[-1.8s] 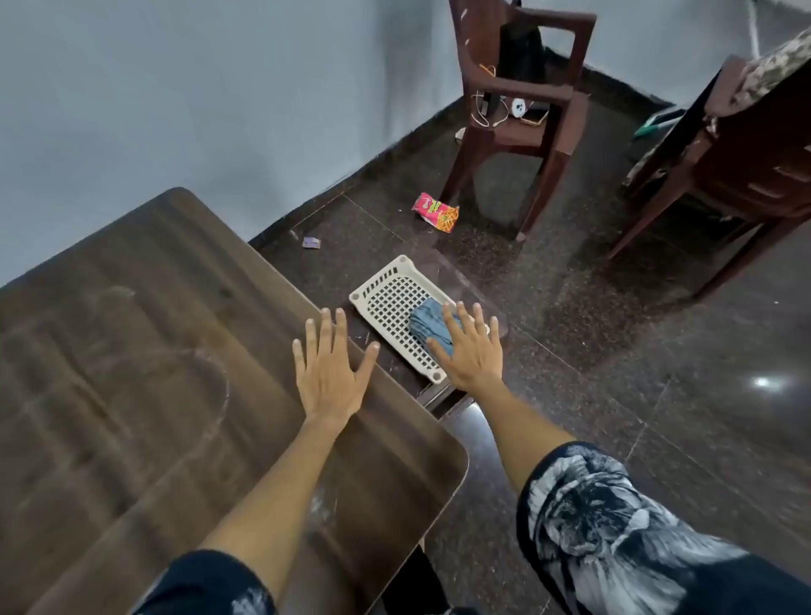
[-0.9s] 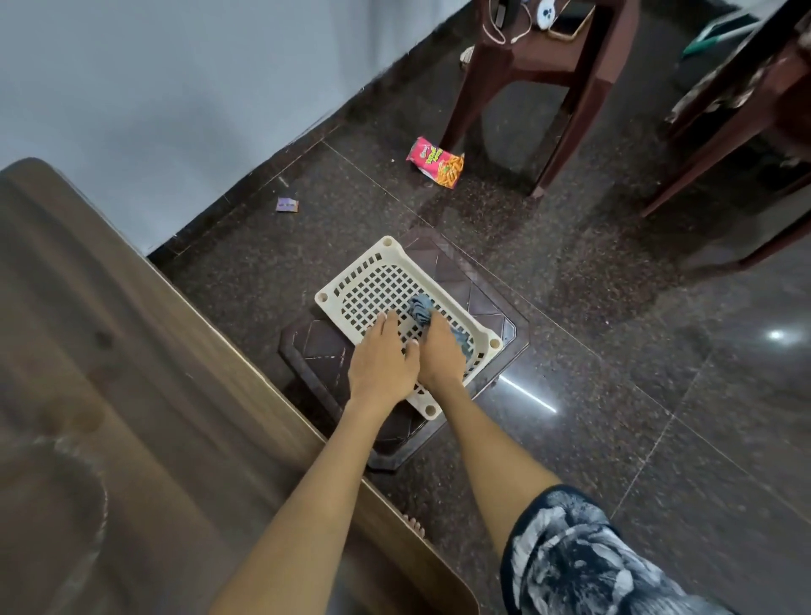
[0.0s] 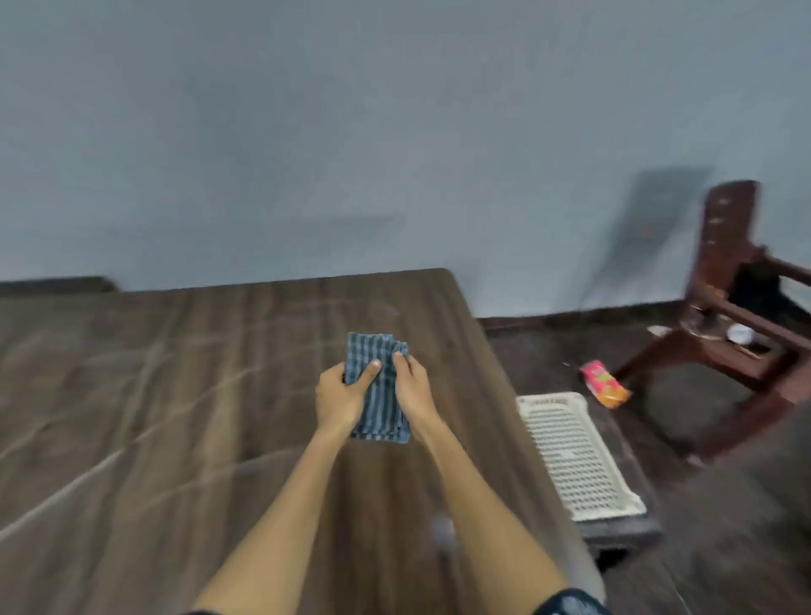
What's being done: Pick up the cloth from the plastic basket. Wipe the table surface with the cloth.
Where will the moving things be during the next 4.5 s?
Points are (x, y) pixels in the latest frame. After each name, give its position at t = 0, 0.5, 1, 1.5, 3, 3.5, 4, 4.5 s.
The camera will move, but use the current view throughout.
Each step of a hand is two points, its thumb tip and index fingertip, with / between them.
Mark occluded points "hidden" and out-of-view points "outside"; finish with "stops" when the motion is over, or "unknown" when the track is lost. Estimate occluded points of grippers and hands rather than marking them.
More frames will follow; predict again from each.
blue checked cloth: (379, 387) outside outside outside outside outside (24, 322) (7, 321)
left hand: (378, 360)/(373, 382) outside outside outside outside outside outside outside
right hand: (395, 355)/(379, 359) outside outside outside outside outside outside/(2, 294) outside

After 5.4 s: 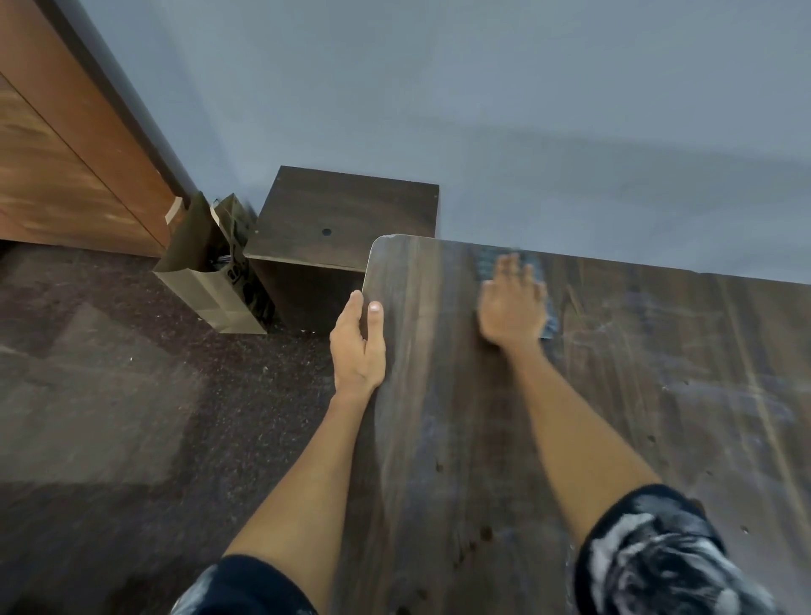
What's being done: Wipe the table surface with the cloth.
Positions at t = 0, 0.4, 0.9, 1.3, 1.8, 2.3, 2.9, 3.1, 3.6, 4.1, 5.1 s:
blue checked cloth: (517, 293) (518, 320) (546, 337) (540, 351) (535, 383) (443, 416) (641, 465) (575, 459) (470, 474) (555, 496) (553, 503)
left hand: (376, 299)/(362, 292) (351, 305)/(380, 328) (343, 334)/(378, 340) (340, 350)/(370, 365) (343, 361)/(375, 385) (329, 377)/(370, 385) (315, 420)/(346, 414) (317, 429)/(362, 445) (313, 449)/(360, 471) (314, 476)/(360, 483) (297, 499)/(320, 471)
right hand: (489, 281)/(505, 257) (488, 306)/(514, 281) (522, 325)/(538, 296) (505, 337)/(531, 309) (507, 376)/(524, 342) (409, 414)/(432, 370) (609, 446)/(635, 414) (540, 437)/(573, 406) (436, 470)/(452, 422) (519, 473)/(552, 436) (515, 478)/(552, 444)

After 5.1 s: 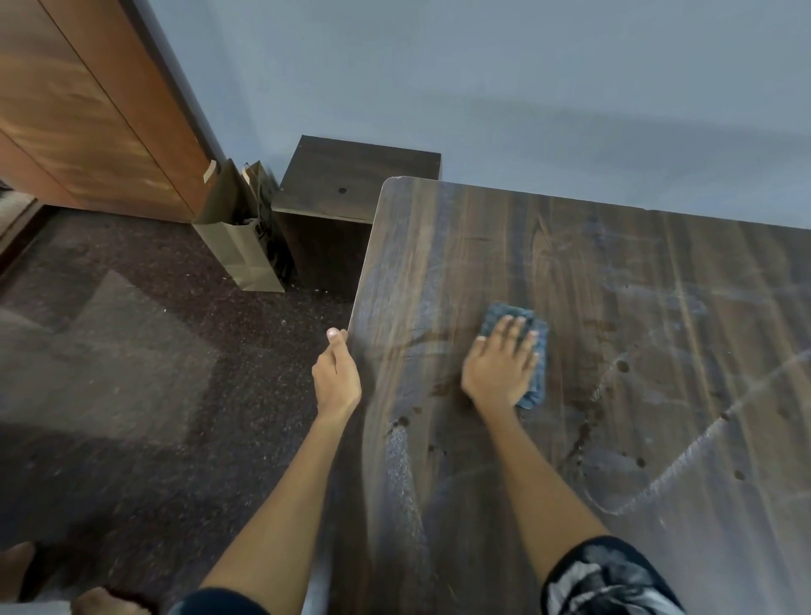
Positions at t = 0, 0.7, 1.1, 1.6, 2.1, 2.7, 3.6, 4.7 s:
blue checked cloth: (513, 355) (541, 373) (413, 387) (525, 403) (397, 432) (549, 432) (395, 485) (383, 529)
left hand: (332, 330)/(344, 330) (323, 344)/(342, 342) (322, 351)/(341, 349) (312, 379)/(333, 375) (307, 414)/(327, 409) (318, 467)/(347, 488) (286, 483)/(316, 474) (280, 486)/(316, 472)
right hand: (486, 336)/(515, 316) (518, 363)/(540, 339) (382, 385)/(404, 346) (503, 396)/(522, 366) (367, 436)/(382, 391) (524, 426)/(543, 392) (362, 493)/(377, 438) (348, 563)/(365, 499)

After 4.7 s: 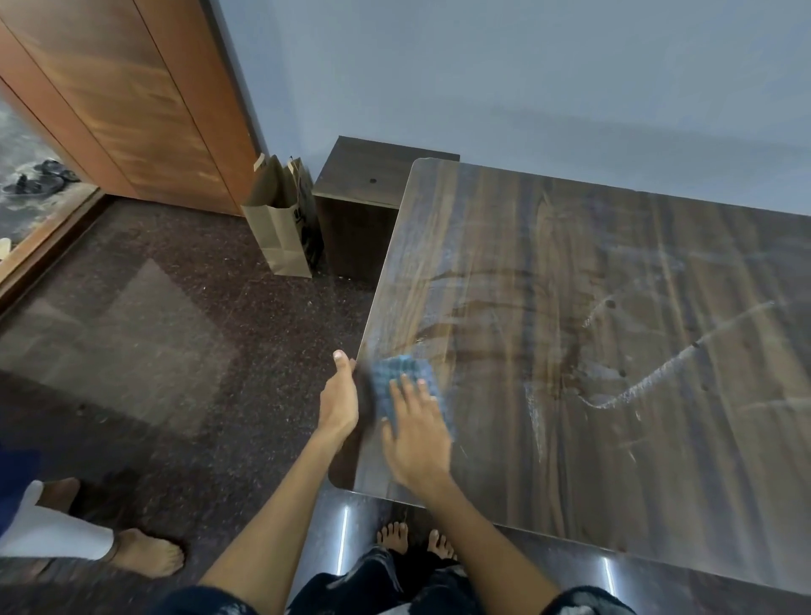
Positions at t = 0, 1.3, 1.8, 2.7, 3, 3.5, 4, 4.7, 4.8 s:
blue checked cloth: (411, 398) (535, 427) (385, 459) (410, 366) (567, 350) (444, 335) (656, 327) (634, 252) (657, 254)
left hand: (338, 345)/(358, 358) (325, 385)/(346, 387) (303, 422)/(332, 422) (334, 382)/(350, 384) (365, 363)/(368, 360) (419, 346)/(406, 331) (481, 342)/(466, 315) (531, 278)/(494, 263) (540, 267)/(506, 253)
right hand: (384, 416)/(396, 380) (496, 417)/(533, 397) (364, 500)/(374, 460) (388, 378)/(399, 341) (541, 354)/(564, 333) (422, 353)/(423, 318) (628, 316)/(654, 307) (617, 246)/(626, 231) (636, 247)/(650, 236)

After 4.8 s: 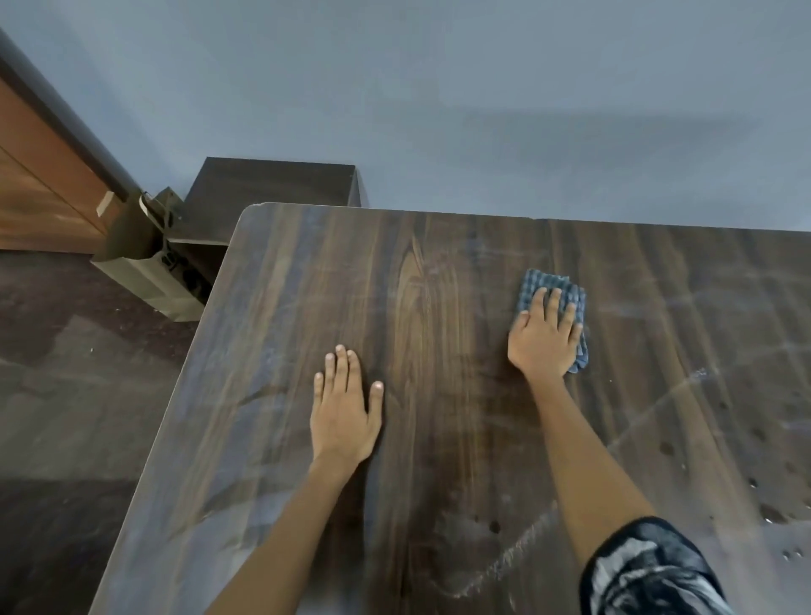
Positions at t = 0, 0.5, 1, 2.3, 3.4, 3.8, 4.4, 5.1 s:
blue checked cloth: (553, 320) (397, 296) (553, 274) (382, 247) (377, 299) (447, 300) (440, 328) (556, 379)
left hand: (377, 379)/(346, 348) (364, 328)/(343, 294) (366, 315)/(347, 291) (366, 317)/(349, 294) (350, 359)/(339, 327) (343, 367)/(333, 342) (337, 375)/(331, 345) (323, 401)/(317, 360)
right hand: (525, 313)/(545, 291) (369, 306)/(378, 274) (526, 265)/(549, 248) (353, 254)/(363, 225) (350, 306)/(359, 274) (421, 303)/(431, 274) (409, 330)/(429, 297) (524, 373)/(546, 346)

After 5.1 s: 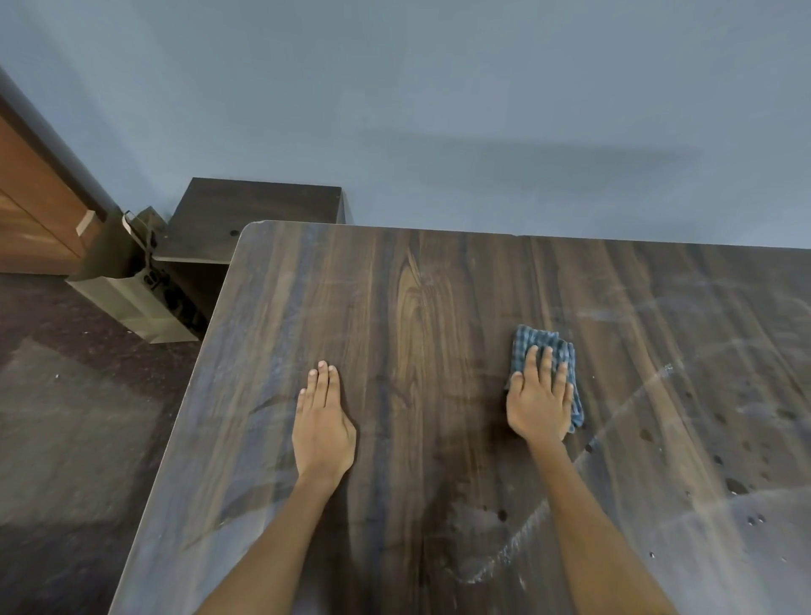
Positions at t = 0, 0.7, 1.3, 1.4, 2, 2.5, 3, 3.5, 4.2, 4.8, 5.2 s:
blue checked cloth: (546, 377) (368, 391) (542, 412) (502, 413) (507, 431) (405, 477) (534, 504) (415, 555) (605, 563) outside outside
left hand: (333, 406)/(326, 367) (339, 434)/(317, 399) (335, 450)/(317, 419) (334, 457)/(317, 424) (323, 499)/(306, 452) (316, 514)/(305, 469) (308, 551)/(294, 500) (315, 589)/(297, 542) outside/(294, 600) outside outside
right hand: (518, 372)/(536, 348) (341, 409)/(345, 371) (507, 400)/(533, 375) (467, 406)/(491, 375) (481, 432)/(492, 394) (371, 488)/(386, 441) (503, 505)/(521, 462) (377, 572)/(392, 512) (570, 561)/(587, 517) outside outside/(618, 611)

